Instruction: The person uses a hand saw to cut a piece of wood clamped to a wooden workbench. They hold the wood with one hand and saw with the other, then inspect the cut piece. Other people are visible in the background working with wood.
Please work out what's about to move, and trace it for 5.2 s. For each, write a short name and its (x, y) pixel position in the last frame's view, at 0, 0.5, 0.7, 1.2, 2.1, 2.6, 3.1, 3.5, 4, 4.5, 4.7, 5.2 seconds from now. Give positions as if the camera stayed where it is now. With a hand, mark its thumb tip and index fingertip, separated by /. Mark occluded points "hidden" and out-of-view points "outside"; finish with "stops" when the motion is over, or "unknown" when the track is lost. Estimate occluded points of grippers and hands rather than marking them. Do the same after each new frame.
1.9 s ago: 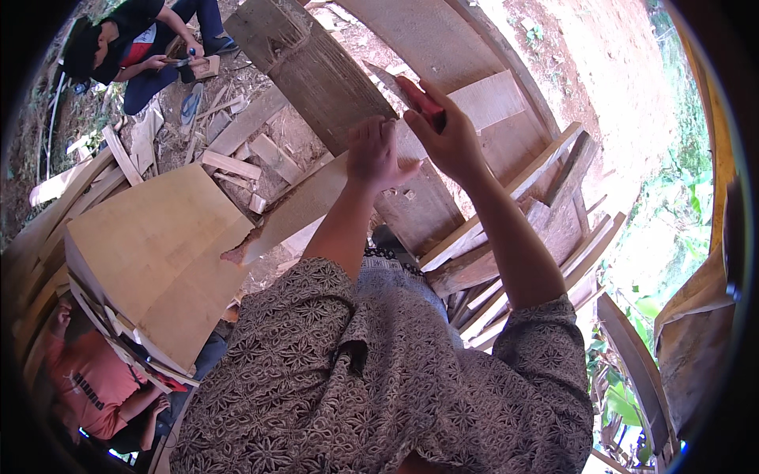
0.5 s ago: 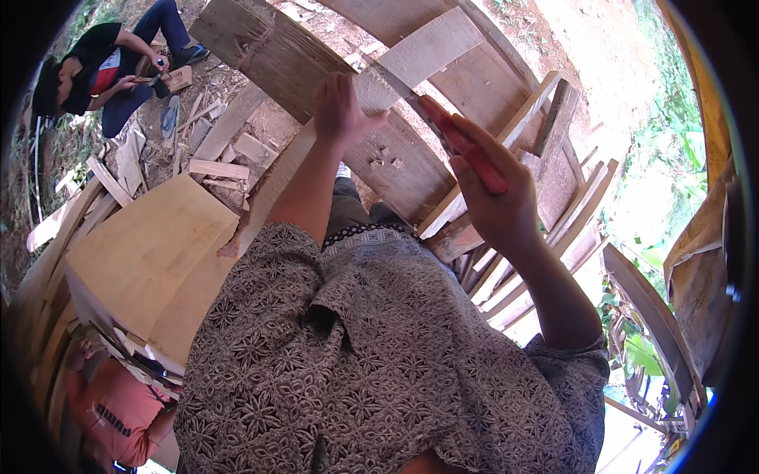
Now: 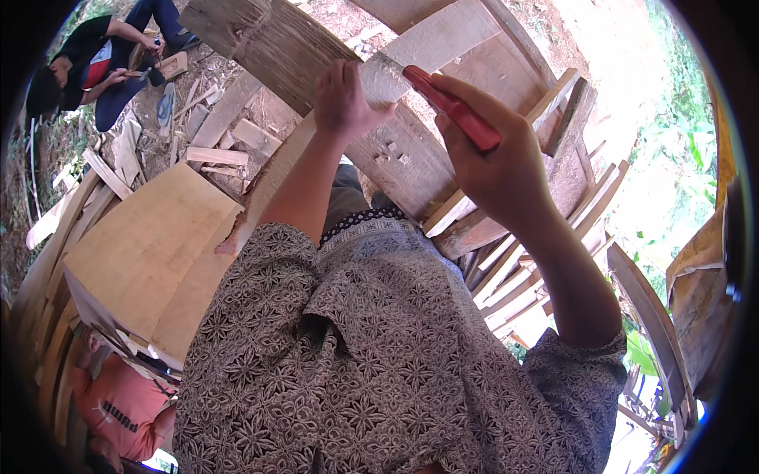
hand saw with red handle: (425, 84) (424, 96) (428, 105) (422, 94) (407, 35) (437, 110) (432, 123) (399, 69) (407, 71) (434, 101) (427, 82) (385, 41)
long plank with bark edge: (320, 124) (323, 115) (324, 110) (334, 105) (334, 120) (337, 125) (344, 127) (331, 131) (331, 120) (340, 120) (341, 118) (335, 114)
left hand: (387, 100)/(361, 66) (386, 98)/(358, 67) (385, 98)/(359, 67) (388, 98)/(358, 69) (286, 164)/(273, 146) (301, 174)/(288, 136) (337, 156)/(315, 111) (339, 154)/(316, 116) (360, 132)/(322, 91) (406, 120)/(370, 78) (405, 115)/(367, 77) (397, 107)/(357, 71)
right hand: (439, 122)/(434, 83) (437, 128)/(442, 103) (442, 147)/(452, 120) (434, 140)/(448, 106) (431, 44)/(431, 13) (480, 188)/(489, 149) (443, 174)/(444, 129) (411, 82)/(412, 83) (441, 123)/(442, 92) (458, 155)/(465, 119) (440, 121)/(446, 90) (394, 47)/(389, 39)

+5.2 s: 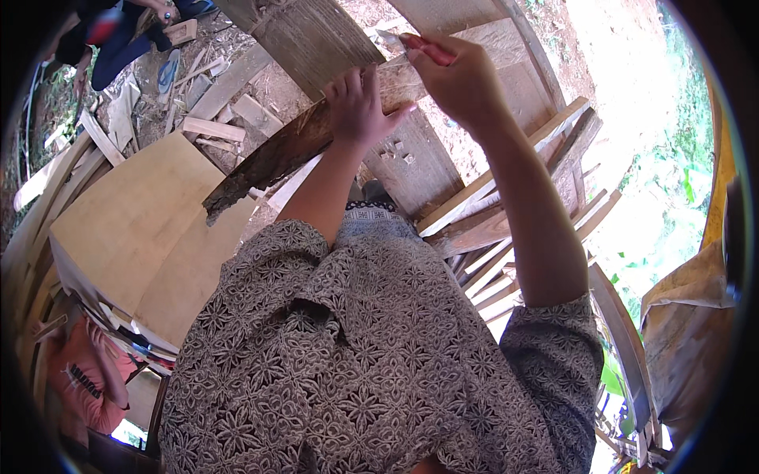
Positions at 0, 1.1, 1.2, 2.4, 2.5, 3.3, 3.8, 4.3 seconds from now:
hand saw with red handle: (407, 43) (447, 96) (439, 88) (454, 116) (464, 126) (543, 181) (524, 162) (524, 162)
long plank with bark edge: (344, 107) (345, 128) (340, 129) (346, 129) (338, 123) (293, 71) (299, 107) (300, 139)
left hand: (406, 106)/(372, 66) (302, 155)/(297, 147) (301, 157)/(299, 142) (307, 165)/(293, 132) (296, 157)/(284, 123) (215, 106)/(219, 67) (227, 138)/(224, 103) (238, 176)/(229, 142)
right hand: (418, 53)/(413, 43) (462, 149)/(471, 122) (464, 152)/(473, 123) (480, 185)/(489, 157) (487, 208)/(499, 178) (481, 229)/(509, 212) (429, 101)/(442, 85) (407, 69)/(422, 56)

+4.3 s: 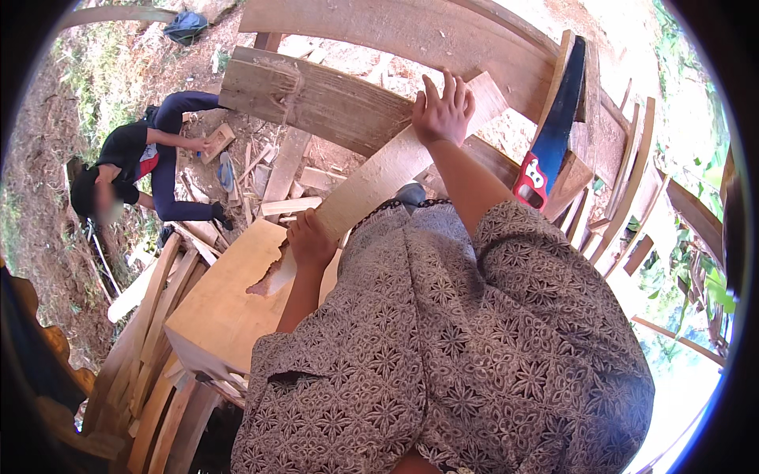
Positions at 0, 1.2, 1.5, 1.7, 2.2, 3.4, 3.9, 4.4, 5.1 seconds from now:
long plank with bark edge: (368, 187) (370, 175) (374, 172) (378, 170) (374, 178) (355, 9) (331, 243) (380, 255) (378, 245)
left hand: (329, 235)/(311, 210) (321, 245)/(332, 234) (343, 229)/(338, 226) (346, 233)/(337, 234) (340, 241)/(323, 244) (381, 125)/(390, 72) (328, 264)/(307, 224) (385, 282)/(347, 252) (369, 273)/(330, 251)
right hand: (422, 94)/(428, 76) (395, 92)/(396, 90) (390, 92)/(389, 80) (390, 93)/(387, 80) (390, 98)/(388, 83) (554, 226)/(529, 211) (553, 238)/(529, 223) (449, 229)/(440, 227) (429, 248)/(422, 231)

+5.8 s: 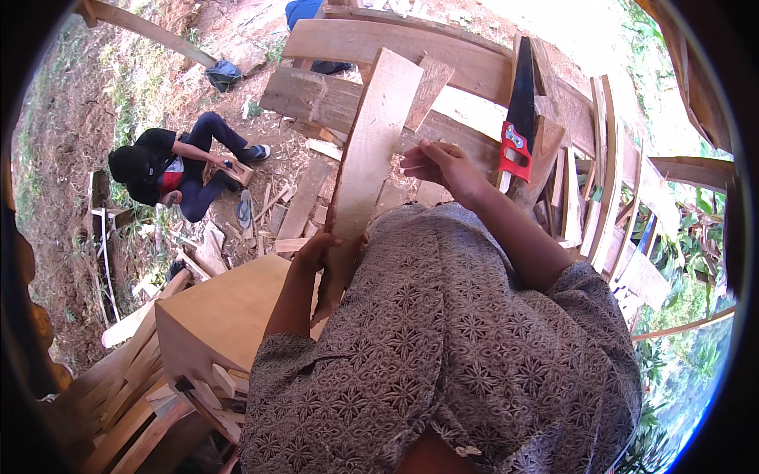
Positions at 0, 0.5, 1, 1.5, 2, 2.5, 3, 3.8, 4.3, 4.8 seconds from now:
long plank with bark edge: (362, 172) (345, 195) (350, 188) (357, 196) (356, 201) (386, 169) (382, 121) (367, 148) (361, 166) (361, 166)
short sawn wood piece: (428, 88) (428, 88) (428, 88) (445, 79) (439, 79) (489, 129) (521, 191) (464, 135) (395, 81) (402, 82)
left hand: (335, 241)/(352, 227) (339, 227)/(352, 225) (350, 229)/(350, 213) (363, 253)/(338, 226) (375, 243)/(356, 221) (381, 212)/(383, 193) (358, 153)/(374, 155) (352, 171)/(348, 160) (378, 288)/(379, 288) (493, 296)/(486, 295)
right hand: (424, 140)/(407, 156) (442, 159)/(444, 183) (439, 159)/(436, 174) (438, 93)/(446, 98) (435, 74)/(434, 77) (496, 128)/(496, 126) (521, 184)/(512, 184) (478, 131)/(468, 137) (413, 89)/(403, 77) (340, 147)/(348, 145)

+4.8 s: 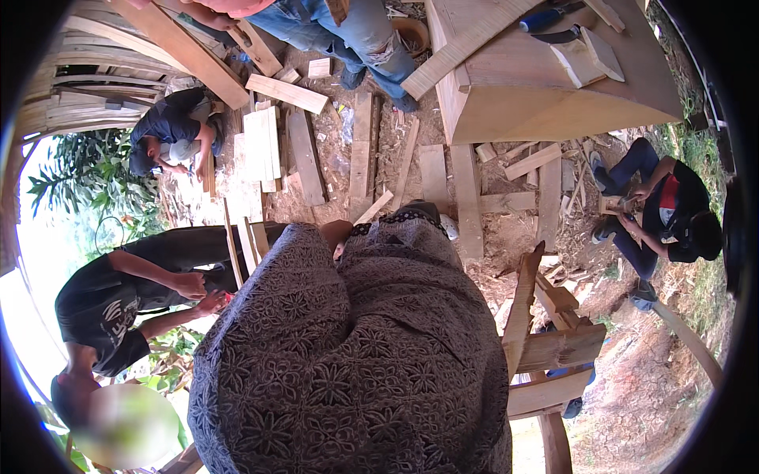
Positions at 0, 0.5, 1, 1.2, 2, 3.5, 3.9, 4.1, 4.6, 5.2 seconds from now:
long plank with bark edge: (518, 318) (518, 318) (518, 318) (518, 318) (518, 318) (513, 329) stops
short sawn wood piece: (500, 374) (495, 374) (490, 373) (485, 369) (500, 373) (500, 386) (497, 395) stops
left hand: (339, 240)/(345, 234) (395, 196)/(398, 194) (416, 184)/(412, 179) (456, 189)/(455, 183) (519, 246)/(510, 245) (494, 340)/(519, 354) (496, 351)/(519, 366) stops
right hand: (537, 309)/(529, 306) (543, 292)/(532, 290) (494, 371)/(482, 364) (478, 370)/(472, 361) (477, 366)/(478, 354) (491, 358)/(487, 348) (490, 364)/(485, 358) (490, 374)/(483, 366) (492, 377)/(484, 372) (492, 379)/(485, 376)

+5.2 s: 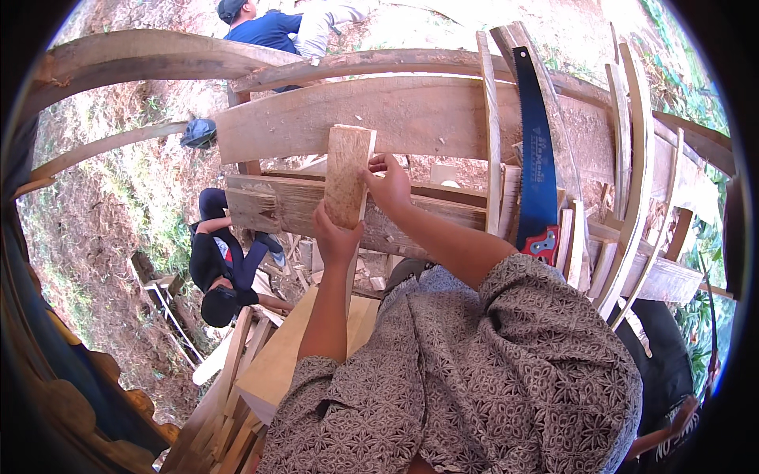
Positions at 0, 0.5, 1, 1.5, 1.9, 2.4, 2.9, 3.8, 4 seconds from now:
hand saw with red handle: (537, 164) (537, 164) (537, 164) (537, 164) (537, 164) (537, 164) (537, 164) (540, 196) (541, 201)
long plank with bark edge: (340, 235) (340, 233) (342, 236) (344, 231) (344, 242) (363, 231) (358, 215) (329, 199) (329, 204)
short sawn wood piece: (347, 175) (348, 174) (348, 176) (345, 180) (340, 188) (337, 191) (316, 166) stops
left hand: (360, 223)/(323, 200) (359, 222)/(322, 199) (359, 223)/(323, 199) (364, 218)/(325, 196) (366, 232)/(307, 217) (367, 289)/(341, 275) (360, 273)/(341, 266) (344, 260)/(322, 248) (342, 256)/(298, 246)
right hand: (361, 171)/(373, 165) (361, 170)/(374, 164) (361, 170)/(374, 163) (369, 161)/(381, 155) (374, 153)/(392, 146) (370, 157)/(383, 159) (376, 156)/(385, 155) (549, 260)/(554, 258) (550, 255)/(553, 250)

